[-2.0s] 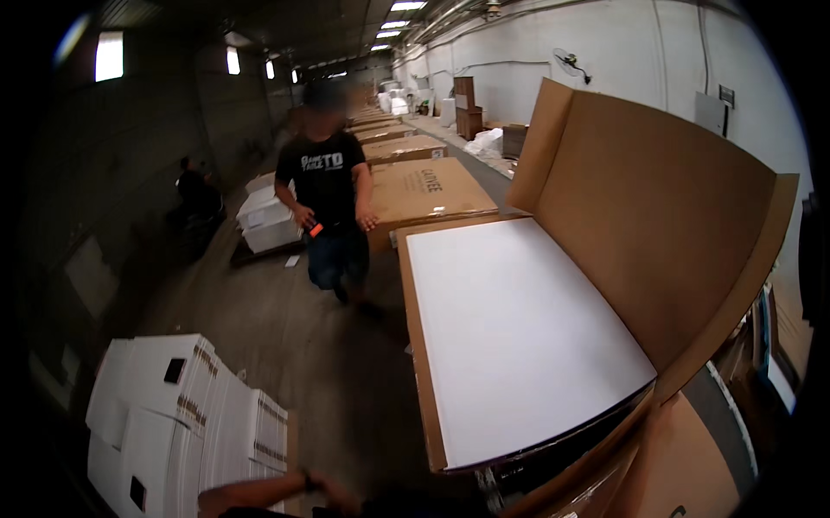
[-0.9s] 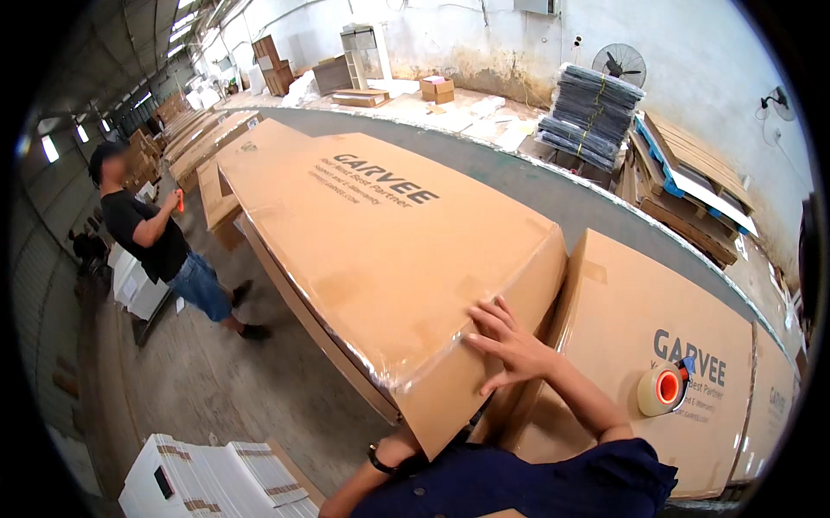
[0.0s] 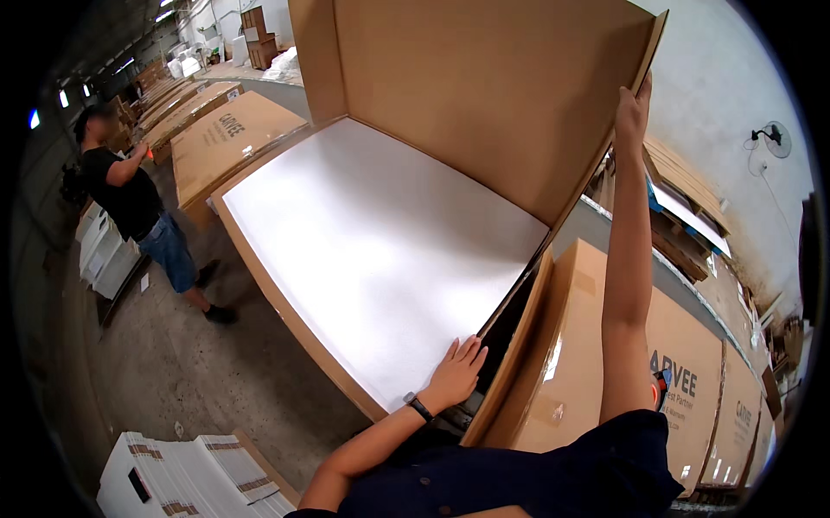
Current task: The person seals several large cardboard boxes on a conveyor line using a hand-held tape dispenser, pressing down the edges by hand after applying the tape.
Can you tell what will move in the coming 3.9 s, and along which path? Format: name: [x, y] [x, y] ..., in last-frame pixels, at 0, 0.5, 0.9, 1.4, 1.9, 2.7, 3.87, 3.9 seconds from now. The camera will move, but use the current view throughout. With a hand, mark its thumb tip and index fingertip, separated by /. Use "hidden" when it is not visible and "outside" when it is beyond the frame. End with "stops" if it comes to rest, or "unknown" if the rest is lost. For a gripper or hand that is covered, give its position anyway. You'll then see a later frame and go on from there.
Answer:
large GARVEE cardboard box with hinged lid: [383, 246] [383, 249] [388, 254] [372, 265] [374, 241] [380, 225] stops
left hand: [475, 378]/[486, 350] [489, 401]/[504, 390] [482, 395]/[489, 373] [441, 451]/[445, 435] [438, 446]/[440, 427] [431, 442]/[437, 423] outside outside
right hand: [624, 86]/[641, 70] [618, 118]/[641, 91] [479, 313]/[498, 298] [476, 367]/[467, 263] [412, 414]/[378, 394] [407, 429]/[409, 422] outside outside

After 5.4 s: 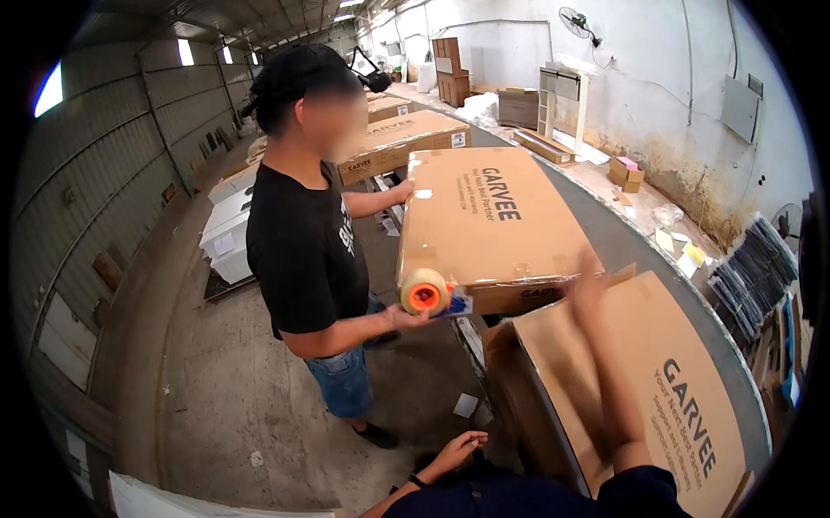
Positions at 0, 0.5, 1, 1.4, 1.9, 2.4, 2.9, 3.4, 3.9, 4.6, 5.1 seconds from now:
large GARVEE cardboard box with hinged lid: [629, 395] [652, 422] [638, 446] [645, 441] [664, 478] stops
left hand: [476, 441]/[486, 433] [497, 335]/[505, 324] [532, 309]/[549, 293] [511, 275]/[528, 270] unknown
right hand: [562, 288]/[572, 265] [539, 329]/[548, 305] [551, 356]/[575, 353] [508, 377]/[523, 366] unknown

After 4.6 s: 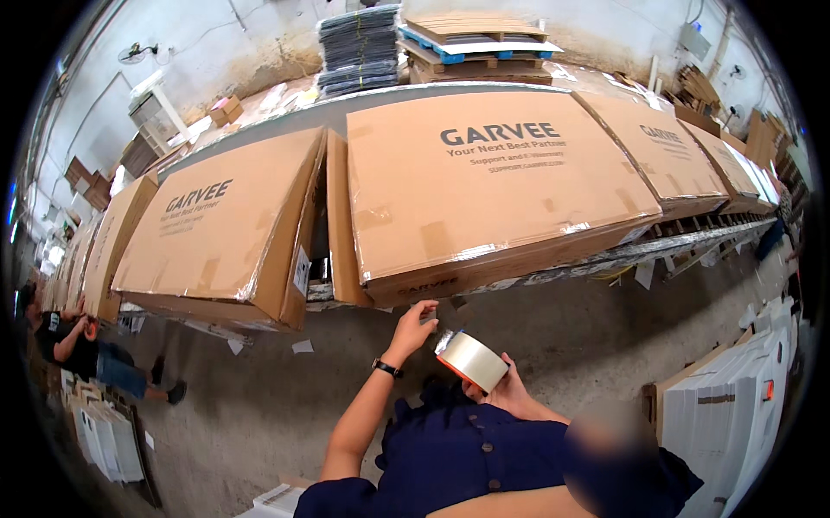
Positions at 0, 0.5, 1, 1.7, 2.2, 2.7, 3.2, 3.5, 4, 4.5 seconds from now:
blue and orange tape dispenser with clear tape roll: [472, 361] [506, 368] [474, 379] [588, 267] [609, 286] [627, 228] [555, 296] [540, 297] [546, 312] [542, 301]
left hand: [435, 322]/[438, 304] [522, 271]/[531, 242] [520, 272]/[530, 232] [520, 269]/[527, 234] [526, 265]/[532, 234] [528, 269]/[533, 237] [538, 265]/[534, 248] [533, 266]/[531, 258] [534, 258]/[525, 254] [530, 271]/[523, 266]
right hand: [505, 352]/[468, 364] [531, 374]/[509, 367] [495, 387]/[470, 378] [591, 281]/[597, 291] [628, 308]/[612, 293] [661, 252]/[637, 228] [591, 300]/[564, 295] [577, 303]/[550, 301] [573, 318]/[542, 313] [571, 309]/[540, 304]

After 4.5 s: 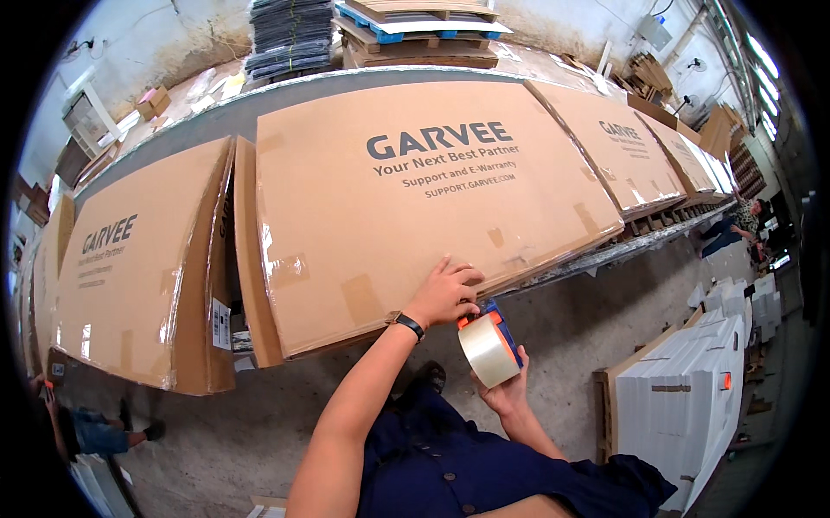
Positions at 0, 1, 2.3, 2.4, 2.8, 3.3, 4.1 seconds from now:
blue and orange tape dispenser with clear tape roll: [490, 347] [614, 347] [535, 319] [525, 353] [518, 323] [630, 259] [609, 284]
left hand: [477, 313]/[468, 306] [467, 303]/[475, 257] [462, 300]/[466, 257] [464, 305]/[469, 264] [462, 304]/[469, 262] [560, 271]/[557, 231] [556, 262]/[554, 226]
right hand: [523, 347]/[487, 345] [633, 365]/[615, 344] [528, 344]/[535, 310] [517, 373]/[526, 340] [489, 329]/[492, 320] [642, 270]/[651, 246] [610, 303]/[608, 280]

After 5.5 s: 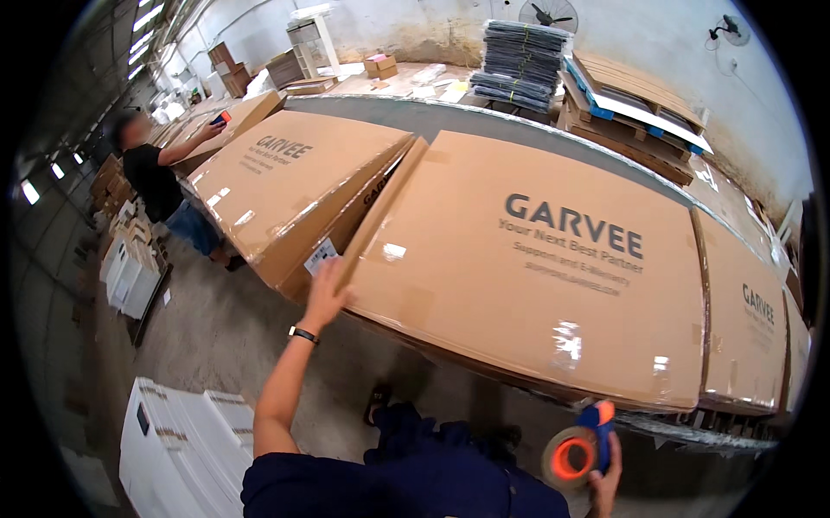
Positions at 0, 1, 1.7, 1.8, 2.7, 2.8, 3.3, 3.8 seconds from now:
blue and orange tape dispenser with clear tape roll: [580, 451] [429, 322] [399, 378] [391, 399] outside outside [709, 471] [735, 387]
left hand: [348, 288]/[340, 260] [375, 294]/[392, 284] [366, 293]/[388, 290] [375, 293]/[388, 284] [707, 397]/[721, 376] [706, 395]/[722, 370] [697, 401]/[716, 364] [692, 397]/[711, 365]
right hand: [589, 471]/[611, 432] [415, 312]/[445, 298] [383, 375]/[412, 370] [388, 389]/[409, 385] outside outside [711, 483]/[716, 477] [739, 372]/[736, 360]

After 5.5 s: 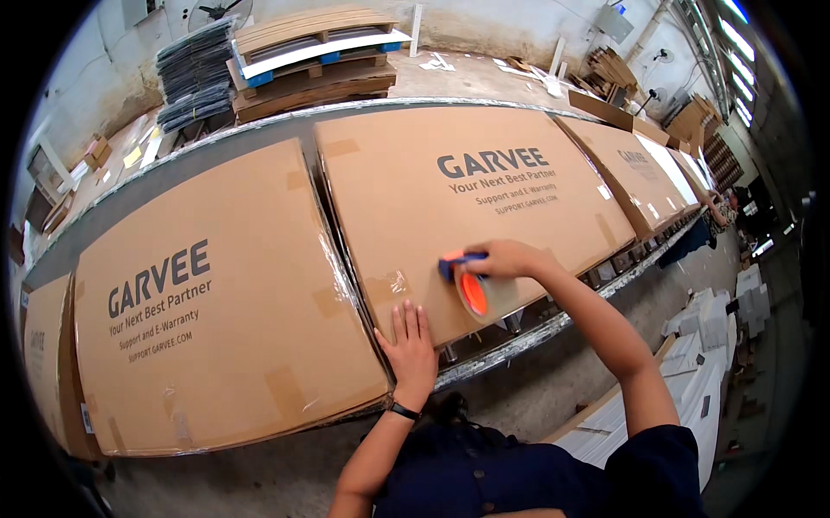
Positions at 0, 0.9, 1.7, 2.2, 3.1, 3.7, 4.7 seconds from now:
blue and orange tape dispenser with clear tape roll: [475, 285] [487, 386] [610, 222] [552, 277] [530, 320] [586, 389] [614, 241]
left hand: [435, 346]/[418, 305] [432, 351]/[415, 309] [519, 306]/[515, 266] [516, 305]/[510, 267] [531, 296]/[524, 264] [521, 286]/[511, 251] [576, 279]/[571, 241]
right hand: [463, 271]/[469, 256] [482, 408]/[489, 376] [613, 236]/[620, 205] [549, 272]/[539, 259] [511, 317]/[520, 313] [603, 385]/[586, 382] [613, 234]/[603, 223]

